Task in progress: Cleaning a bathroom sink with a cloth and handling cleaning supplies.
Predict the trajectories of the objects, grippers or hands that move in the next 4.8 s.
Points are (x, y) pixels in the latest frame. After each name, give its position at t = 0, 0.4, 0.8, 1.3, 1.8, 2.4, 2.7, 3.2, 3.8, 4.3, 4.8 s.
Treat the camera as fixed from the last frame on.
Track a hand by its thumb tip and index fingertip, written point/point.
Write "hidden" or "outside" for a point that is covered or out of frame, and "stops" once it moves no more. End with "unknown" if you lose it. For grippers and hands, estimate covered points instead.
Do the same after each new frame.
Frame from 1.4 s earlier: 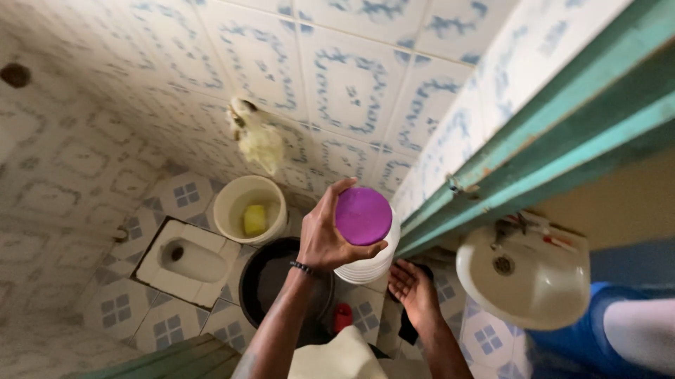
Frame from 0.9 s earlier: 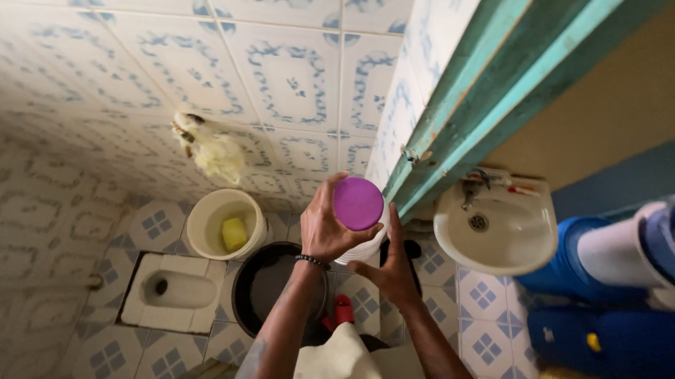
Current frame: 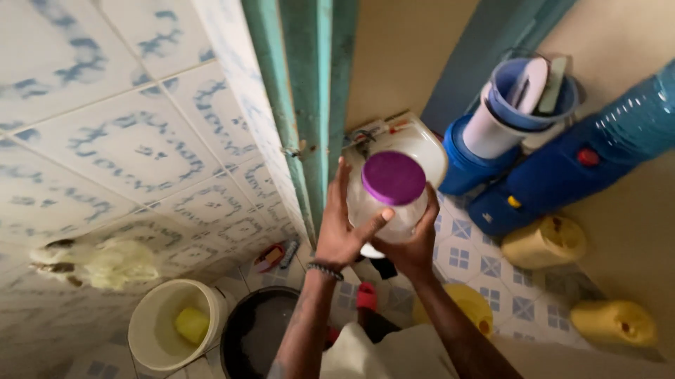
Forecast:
clear plastic jar with purple lid: (387, 197) (438, 170) (483, 146) (537, 142) (542, 130) (542, 103) (557, 96) (542, 89) (535, 61) stops
white round bucket lid: (530, 84) (530, 84) (530, 84) (530, 84) (530, 84) (530, 84) (530, 84) (530, 84) (530, 84) (541, 78) (550, 65)
left hand: (395, 212)/(341, 157) (435, 196)/(401, 140) (480, 174)/(451, 118) (543, 161)/(513, 111) (546, 142)/(523, 104) (541, 117)/(524, 84) (557, 113)/(537, 79) (546, 111)/(523, 79) (524, 81)/(523, 67) (501, 96)/(497, 88) (535, 69)/(535, 71)
right hand: (371, 223)/(431, 183) (413, 204)/(479, 159) (462, 178)/(527, 138) (510, 170)/(574, 140) (516, 155)/(570, 130) (548, 115)/(577, 99) (550, 97)/(580, 90) (536, 93)/(563, 73) (533, 74)/(551, 46) (524, 90)/(538, 73) (548, 80)/(550, 82)

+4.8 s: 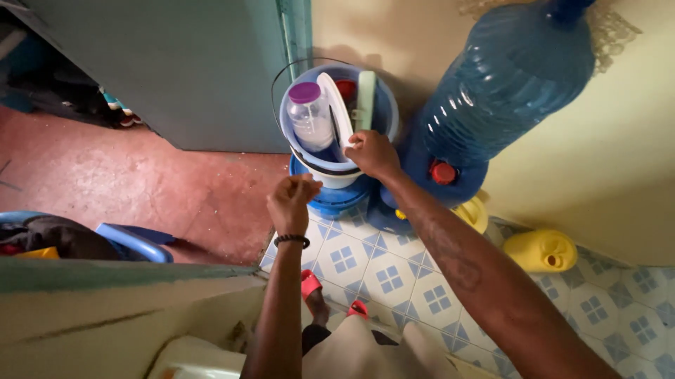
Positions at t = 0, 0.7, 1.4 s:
white round bucket lid: (336, 114) (355, 125) (355, 125)
left hand: (312, 178)/(315, 177) (309, 208)/(309, 193) (355, 134)/(358, 123)
right hand: (345, 150)/(351, 142) (349, 188)/(345, 179) (390, 129)/(389, 123)

